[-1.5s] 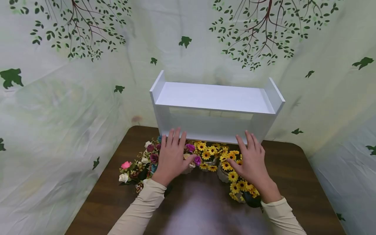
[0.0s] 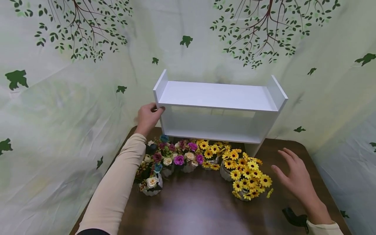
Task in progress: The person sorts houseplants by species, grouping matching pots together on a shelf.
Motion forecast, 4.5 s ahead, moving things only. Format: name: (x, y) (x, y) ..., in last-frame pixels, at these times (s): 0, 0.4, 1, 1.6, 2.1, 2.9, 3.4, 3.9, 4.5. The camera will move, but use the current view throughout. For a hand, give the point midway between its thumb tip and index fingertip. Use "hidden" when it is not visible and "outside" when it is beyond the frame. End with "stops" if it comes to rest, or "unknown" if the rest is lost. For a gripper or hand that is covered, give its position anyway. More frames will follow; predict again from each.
white pot of dense yellow sunflowers: (249, 181) (249, 181) (249, 181) (249, 181) (249, 181) hidden hidden (274, 98) (239, 54)
right hand: (269, 159) (276, 162) (270, 181) (245, 189) (241, 186) unknown

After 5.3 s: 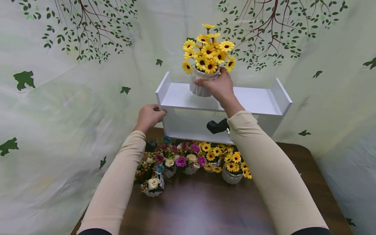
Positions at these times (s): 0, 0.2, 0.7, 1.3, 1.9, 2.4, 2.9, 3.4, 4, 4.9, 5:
white pot of dense yellow sunflowers: (207, 63) (196, 63) (179, 68) (180, 71) (177, 73) stops
right hand: (199, 73) (190, 74) (173, 80) (175, 82) (177, 84) (219, 108) (259, 141) (250, 186) (232, 175) (226, 170) (227, 170)

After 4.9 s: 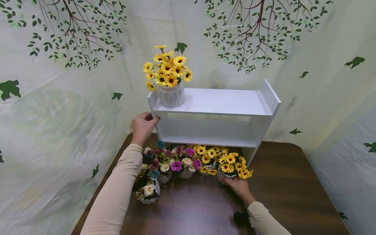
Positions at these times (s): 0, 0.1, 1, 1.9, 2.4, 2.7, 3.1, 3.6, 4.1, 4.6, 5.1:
twine-rimmed white pot of sunflowers: (230, 168) (230, 167) (252, 151) (253, 107) (242, 81) (233, 73) (224, 73) (216, 75) (212, 79) stops
right hand: (222, 171) (222, 171) (245, 155) (243, 112) (234, 89) (226, 79) (218, 78) (211, 79) (206, 85) (205, 87) (218, 90)

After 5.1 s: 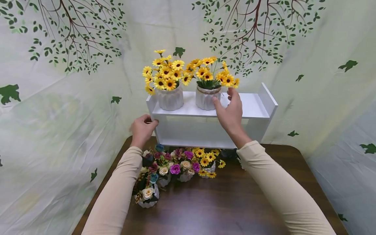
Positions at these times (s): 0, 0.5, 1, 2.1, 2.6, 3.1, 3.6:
right hand: (215, 93) (214, 138) (219, 170) (205, 168) (205, 166) (204, 166) (209, 167)

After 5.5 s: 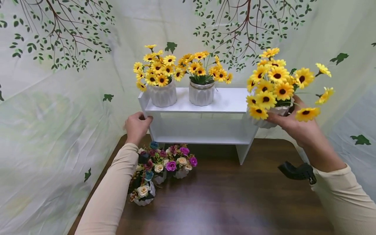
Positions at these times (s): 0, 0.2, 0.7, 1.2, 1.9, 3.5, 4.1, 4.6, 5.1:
white pot of spreading yellow sunflowers: (275, 91) (268, 78) (252, 71) (245, 72) (244, 78) stops
left hand: (145, 117) (144, 117) (144, 117) (144, 118) (144, 118) (141, 128) (120, 162) (95, 205) (128, 202)
right hand: (258, 101) (253, 87) (240, 79) (237, 85) (233, 84) (268, 120) (263, 129) (257, 117) (251, 121)

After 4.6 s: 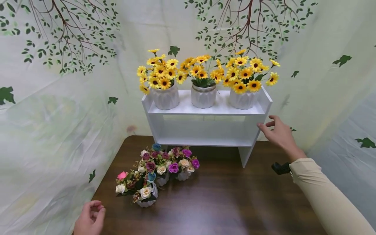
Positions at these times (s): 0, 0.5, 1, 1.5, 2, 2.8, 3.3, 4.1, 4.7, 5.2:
white pot of cream, pink and blue roses: (140, 187) (140, 187) (140, 187) (140, 187) (141, 187) (161, 194) (177, 174) (208, 135) (216, 128) (226, 127)
left hand: (98, 205) (130, 203) (141, 193) (144, 196) (144, 201) (160, 202) (174, 183) (204, 140) (211, 129) (220, 127)
right hand: (259, 119) (253, 123) stops

